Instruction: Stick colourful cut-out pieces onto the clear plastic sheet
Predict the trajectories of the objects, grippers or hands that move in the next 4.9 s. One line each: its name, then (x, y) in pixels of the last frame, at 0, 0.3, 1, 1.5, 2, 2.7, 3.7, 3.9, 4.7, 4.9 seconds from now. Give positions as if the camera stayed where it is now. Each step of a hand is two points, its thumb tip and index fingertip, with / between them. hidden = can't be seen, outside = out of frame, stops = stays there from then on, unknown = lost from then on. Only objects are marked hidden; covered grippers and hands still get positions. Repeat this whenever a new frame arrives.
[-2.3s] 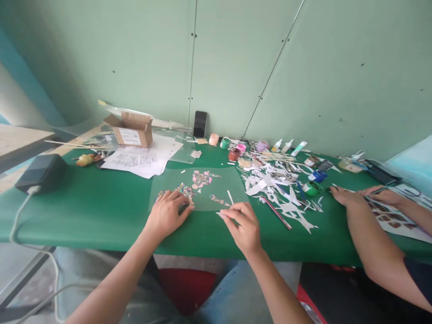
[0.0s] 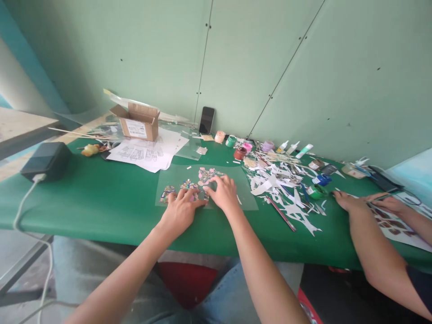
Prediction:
clear plastic sheet: (208, 187) (208, 187) (208, 187) (208, 187) (208, 187) (208, 187) (208, 187) (208, 187) (202, 205) (204, 195)
slim patterned cut-out: (227, 198) (227, 198) (227, 198) (220, 226) (239, 203) (217, 188) (217, 198) (214, 199) (207, 202) (207, 202)
left hand: (191, 205)/(207, 203) (191, 204)/(206, 202) (210, 198)/(207, 193) (209, 198)/(206, 195) (206, 197)/(207, 197) (205, 197)/(207, 196) (206, 196)/(215, 188) (204, 195)/(210, 187) (193, 234)/(200, 219) (189, 210)/(197, 210)
right hand: (208, 185)/(212, 181) (206, 191)/(209, 182) (232, 222)/(232, 209) (224, 239)/(221, 227) (247, 208)/(239, 202) (222, 191)/(215, 186) (214, 211)/(212, 202) (209, 205)/(213, 190) (225, 255)/(216, 253) (216, 256)/(207, 255)

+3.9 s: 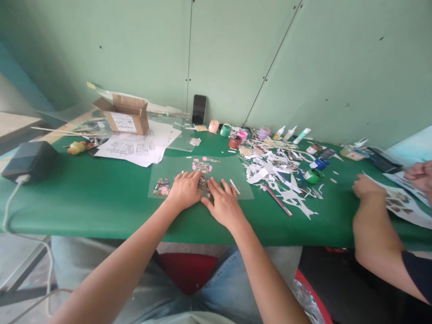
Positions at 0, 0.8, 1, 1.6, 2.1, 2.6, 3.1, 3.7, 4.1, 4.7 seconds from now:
clear plastic sheet: (200, 177) (192, 196) (193, 186) (182, 176) (189, 175) (186, 186) stops
slim patterned cut-out: (207, 190) (195, 195) stops
thin cut-out with round pink tip: hidden hidden hidden (211, 164) (241, 149) (213, 185) (209, 192) (207, 200) stops
wide floral cut-out with pink ends: hidden hidden hidden hidden hidden hidden hidden hidden (205, 160) (207, 136)
left hand: (197, 186)/(203, 178) (187, 225)/(193, 211) (181, 203)/(189, 202) (178, 188)/(185, 187) (184, 193)/(191, 191) (192, 200)/(193, 193) (192, 199)/(194, 193) (192, 198)/(194, 192) (190, 200)/(193, 199) (186, 202)/(190, 200)
right hand: (203, 197)/(207, 181) (219, 243)/(210, 242) (210, 246)/(201, 245) (215, 162)/(216, 151) (241, 152)/(238, 153) (217, 186)/(211, 185) (217, 191)/(210, 190) (205, 231)/(203, 208) (209, 161)/(207, 157) (216, 133)/(214, 134)

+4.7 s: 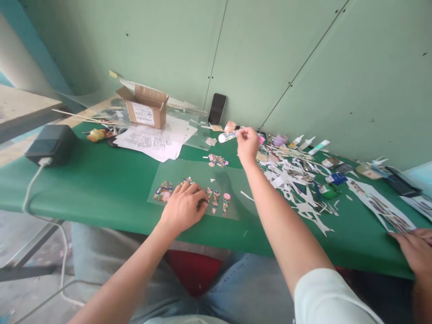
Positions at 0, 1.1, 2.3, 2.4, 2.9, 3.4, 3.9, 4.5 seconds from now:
clear plastic sheet: (200, 188) (200, 188) (200, 188) (200, 188) (200, 188) (213, 193) (217, 202) (225, 212)
wide floral cut-out with pink ends: (228, 136) (240, 200) (241, 204) (245, 226) stops
left hand: (202, 201)/(205, 200) (204, 199)/(207, 199) (204, 199)/(207, 199) (205, 201)/(208, 201) (205, 201)/(208, 201) (204, 204)/(213, 199) (206, 205)/(208, 189) (207, 210)/(212, 197)
right hand: (237, 134)/(234, 135) (239, 189)/(235, 187) (233, 228)/(233, 206) (244, 230)/(239, 213) (228, 216)/(233, 195) (229, 204)/(226, 188) (214, 205)/(206, 186) (253, 232)/(240, 210)

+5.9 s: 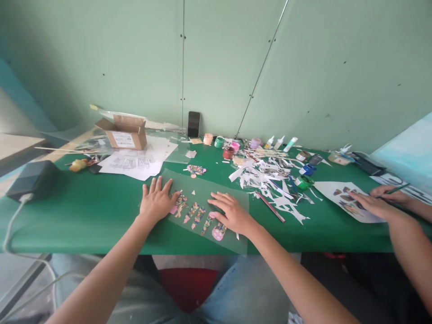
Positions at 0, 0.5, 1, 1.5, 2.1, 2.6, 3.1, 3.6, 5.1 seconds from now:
clear plastic sheet: (197, 205) (197, 206) (197, 206) (200, 202) (199, 211) (200, 214) (204, 218) (203, 218) (200, 199)
left hand: (176, 192)/(169, 180) (178, 191)/(171, 179) (175, 189)/(172, 178) (169, 177)/(172, 169) (178, 184)/(181, 175) (180, 184)/(186, 176) (182, 184)/(189, 176) (183, 185)/(190, 177) (173, 191)/(168, 180)
right hand: (211, 213)/(206, 202) (210, 203)/(204, 192) (181, 196)/(177, 185) (180, 196)/(177, 183) (181, 196)/(179, 183) (201, 211)/(195, 195) (233, 242)/(223, 218) (262, 261)/(249, 242) (254, 238)/(254, 216)

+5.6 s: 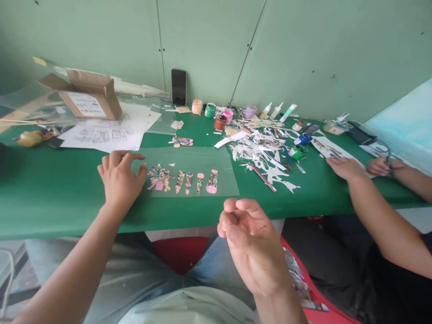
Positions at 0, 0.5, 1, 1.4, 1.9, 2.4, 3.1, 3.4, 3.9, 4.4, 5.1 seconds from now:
left hand: (144, 162)/(142, 157) (157, 172)/(159, 167) (214, 226)/(215, 202) (216, 220)/(224, 219) (211, 219)/(212, 216) (199, 214)/(209, 216) (205, 224)/(209, 224) (196, 214)/(205, 221) (197, 214)/(204, 223) (202, 217)/(203, 225) (197, 209)/(197, 211)
right hand: (228, 228)/(242, 206) (224, 221)/(235, 205) (227, 222)/(237, 192) (231, 231)/(245, 205) (219, 238)/(235, 216) (214, 230)/(214, 212) (214, 234)/(227, 217) (217, 226)/(208, 210) (216, 224)/(210, 211) (222, 222)/(232, 205) (217, 214)/(219, 193)

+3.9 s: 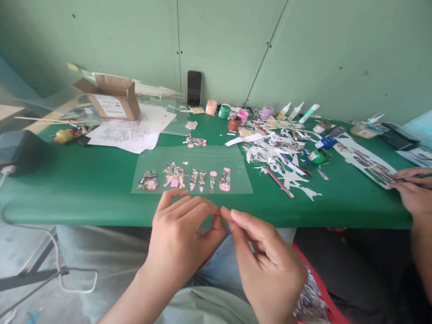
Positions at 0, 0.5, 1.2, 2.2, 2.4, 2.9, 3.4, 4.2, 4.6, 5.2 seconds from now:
floral cut-out with blue band: (200, 142) (200, 142) (200, 142) (207, 133) (220, 132) (236, 149) (229, 158) stops
left hand: (212, 213)/(219, 223) (218, 217)/(218, 225) (212, 208)/(212, 210) (190, 186)/(195, 188) (189, 186)/(195, 185) (219, 177)/(223, 179) (227, 184)/(228, 171) stops
right hand: (231, 226)/(227, 211) (240, 224)/(250, 207) (234, 215)/(236, 194) (211, 133)/(210, 136) (226, 132)/(225, 136) (238, 155)/(239, 159) (231, 164)/(230, 157) (227, 166)/(226, 155) (231, 171)/(227, 161) (227, 170)/(228, 158)

